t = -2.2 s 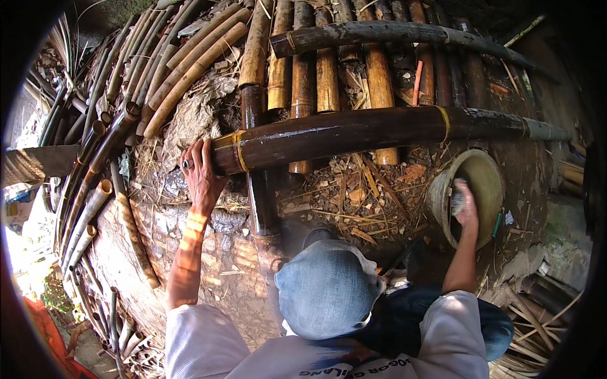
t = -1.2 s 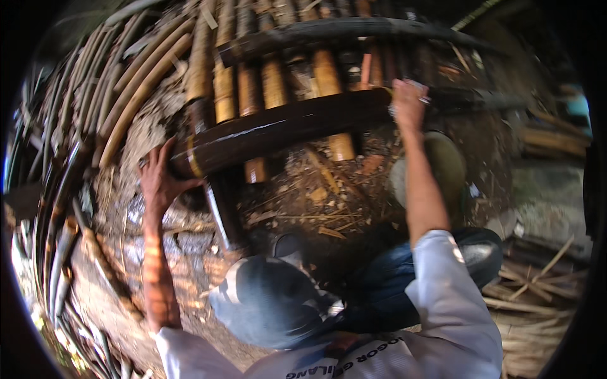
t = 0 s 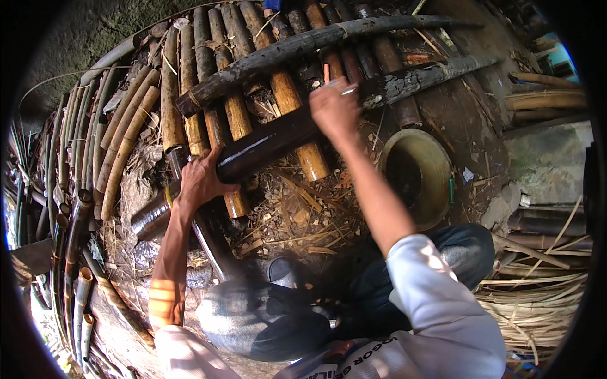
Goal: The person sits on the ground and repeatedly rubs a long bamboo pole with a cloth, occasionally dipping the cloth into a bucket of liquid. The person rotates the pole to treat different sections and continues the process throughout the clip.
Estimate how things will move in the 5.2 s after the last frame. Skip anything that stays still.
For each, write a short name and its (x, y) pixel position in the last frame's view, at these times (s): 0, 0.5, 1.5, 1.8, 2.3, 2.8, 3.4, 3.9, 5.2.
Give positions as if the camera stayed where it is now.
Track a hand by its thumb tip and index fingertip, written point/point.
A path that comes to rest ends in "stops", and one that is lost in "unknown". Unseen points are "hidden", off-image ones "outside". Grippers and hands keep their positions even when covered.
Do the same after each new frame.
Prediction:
long dark bamboo pole with yellow nodes: (299, 126) (319, 131) (289, 142) (282, 145) (315, 129) (324, 122) (293, 148) (291, 144) (262, 172)
small grey scrubbing cloth: (330, 96) (365, 92) (147, 231) (327, 109) (428, 170) (403, 173) (435, 96) (188, 194) (208, 192)
left hand: (234, 189)/(219, 145) (241, 197)/(227, 169) (121, 238)/(143, 216) (125, 228)/(145, 212) (280, 159)/(252, 118) (304, 159)/(294, 114) (201, 243)/(184, 199) (177, 251)/(158, 213) (181, 252)/(152, 224)
right hand: (316, 96)/(317, 97) (352, 93)/(349, 95) (154, 246)/(144, 233) (315, 105)/(316, 100) (429, 147)/(418, 155) (400, 174)/(405, 163) (440, 90)/(440, 81) (183, 202)/(182, 189) (203, 191)/(201, 181)

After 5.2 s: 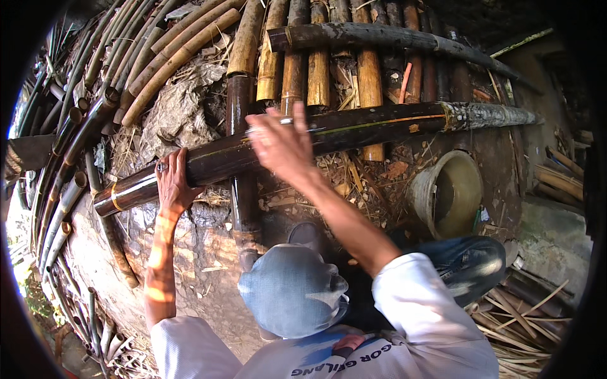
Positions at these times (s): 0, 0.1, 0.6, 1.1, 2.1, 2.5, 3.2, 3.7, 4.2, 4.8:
long dark bamboo pole with yellow nodes: (318, 135) (308, 137) (314, 130) (320, 126) (319, 133) (328, 133) (330, 123) (336, 126) (323, 136) (315, 143)
small grey scrubbing cloth: (266, 133) (349, 121) (266, 125) (252, 128) (345, 117) (438, 115) (409, 108) (452, 122) (379, 121) (370, 128)
left hand: (201, 188)/(182, 149) (200, 193)/(180, 153) (199, 178)/(181, 142) (198, 171)/(183, 134) (201, 177)/(181, 143) (204, 169)/(184, 145) (207, 160)/(197, 121) (198, 161)/(191, 126) (198, 178)/(193, 133) (191, 167)/(176, 139)
right hand: (261, 130)/(262, 119) (342, 108)/(345, 100) (269, 121)/(268, 110) (247, 132)/(252, 112) (333, 114)/(341, 103) (423, 110)/(429, 104) (392, 108)/(399, 104) (427, 113)/(430, 109) (375, 121)/(381, 111) (370, 127)/(376, 115)

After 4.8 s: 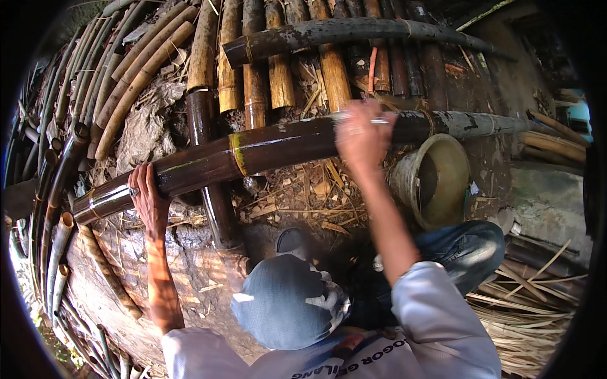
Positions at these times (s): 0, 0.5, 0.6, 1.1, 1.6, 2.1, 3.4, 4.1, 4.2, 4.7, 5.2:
long dark bamboo pole with yellow nodes: (294, 142) (293, 142) (301, 142) (298, 137) (303, 138) (305, 144) (317, 140) (306, 118) (317, 113) (304, 107) (295, 115)
small grey scrubbing cloth: (349, 121) (285, 122) (373, 119) (355, 119) (340, 116) (379, 100) (406, 96) (403, 78) (441, 83) (256, 117) (221, 132)
left hand: (171, 183)/(151, 157) (173, 192)/(156, 160) (175, 191)/(158, 159) (177, 186)/(162, 148) (171, 213)/(166, 166) (183, 231)/(159, 193) (189, 222)/(159, 188) (180, 188)/(158, 157) (187, 180)/(166, 150) (189, 184)/(163, 147) (198, 185)/(172, 146)
right hand: (350, 119)/(354, 107) (289, 124)/(290, 120) (352, 114)/(352, 114) (352, 117)/(356, 106) (342, 108)/(345, 101) (385, 96)/(388, 90) (415, 90)/(414, 84) (410, 74)/(409, 65) (434, 72)/(434, 64) (263, 114)/(263, 99) (222, 126)/(226, 112)

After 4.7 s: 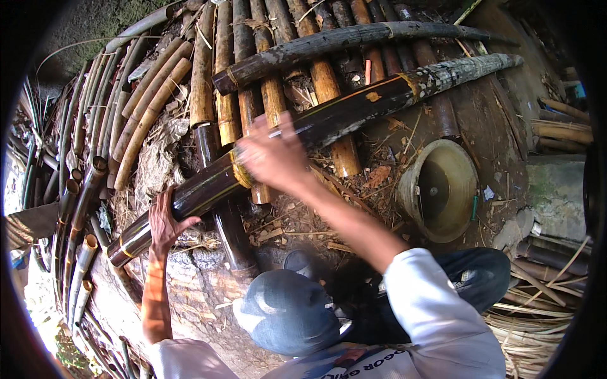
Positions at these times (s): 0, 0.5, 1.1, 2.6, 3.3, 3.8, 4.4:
long dark bamboo pole with yellow nodes: (299, 134) (290, 144) (288, 146) (294, 136) (293, 129) (296, 139) (295, 142)
small grey scrubbing cloth: (251, 152) (219, 169) (234, 166) (360, 86) (241, 159) (236, 160) (252, 156)
left hand: (197, 216)/(171, 184) (206, 217)/(179, 183) (207, 222)/(183, 187) (208, 221)/(185, 186) (202, 218)/(182, 181) (208, 222)/(184, 188) (206, 223)/(181, 194)
right hand: (257, 148)/(256, 133) (220, 164)/(222, 151) (239, 164)/(235, 149) (343, 89)/(347, 75) (250, 152)/(250, 129) (239, 158)/(243, 151) (252, 151)/(254, 150)

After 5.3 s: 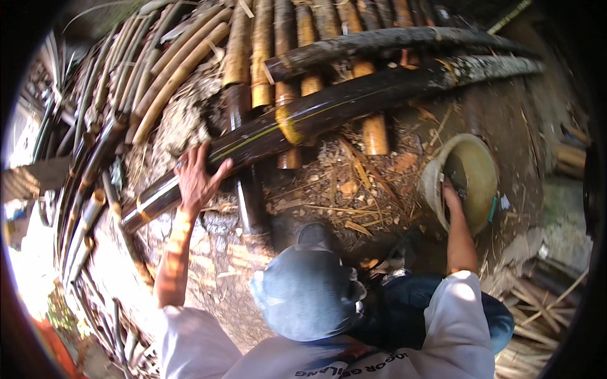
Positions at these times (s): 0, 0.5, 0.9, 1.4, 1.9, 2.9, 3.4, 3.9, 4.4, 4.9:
long dark bamboo pole with yellow nodes: (322, 110) (298, 122) (320, 118) (335, 118) (297, 127) (297, 117) (305, 123) (316, 128) (309, 145) (301, 154)
small grey scrubbing cloth: (444, 182) (266, 129) (405, 75) (312, 128) (288, 120) (383, 66) (396, 67) (417, 75) (392, 86) (296, 138)
left hand: (227, 169)/(202, 148) (217, 88)/(255, 95) (292, 126)/(276, 109) (287, 172)/(275, 122) (186, 229)/(169, 191) (207, 195)/(185, 158) (216, 198)/(198, 160) (223, 212)/(209, 169) (224, 221)/(217, 184) (216, 232)/(191, 190)
right hand: (437, 174)/(438, 170) (268, 132)/(270, 118) (391, 77)/(396, 68) (312, 127)/(313, 114) (287, 114)/(287, 109) (371, 60)/(375, 51) (377, 68)/(381, 60) (392, 72)/(396, 61) (375, 83)/(378, 70) (288, 140)/(289, 121)

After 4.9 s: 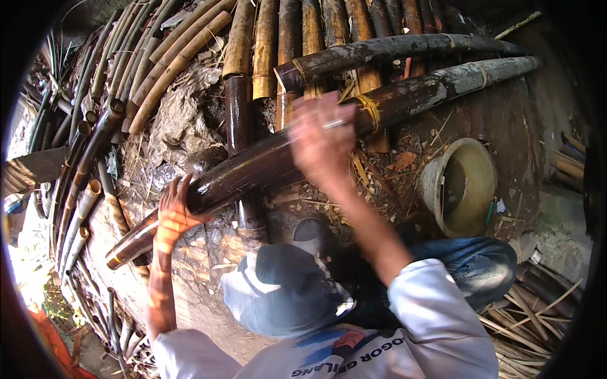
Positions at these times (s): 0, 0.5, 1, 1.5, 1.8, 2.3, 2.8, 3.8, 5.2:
long dark bamboo pole with yellow nodes: (308, 143) (308, 119) (307, 111) (311, 110) (303, 132) (307, 126) (304, 124) (297, 129) (312, 138)
small grey scrubbing cloth: (305, 128) (286, 121) (304, 104) (284, 116) (370, 86) (377, 98) (451, 189) (301, 115) (294, 132)
left hand: (214, 217)/(192, 172) (200, 201)/(180, 164) (198, 199)/(179, 156) (197, 193)/(183, 155) (209, 206)/(188, 170) (212, 198)/(190, 165) (179, 165)/(190, 163) (196, 141)/(208, 135) (208, 217)/(189, 181)
right hand: (296, 129)/(299, 110) (295, 123)/(294, 99) (312, 108)/(316, 82) (292, 123)/(296, 94) (368, 83)/(374, 72) (379, 90)/(377, 80) (460, 169)/(459, 172) (299, 116)/(302, 106) (290, 132)/(292, 110)

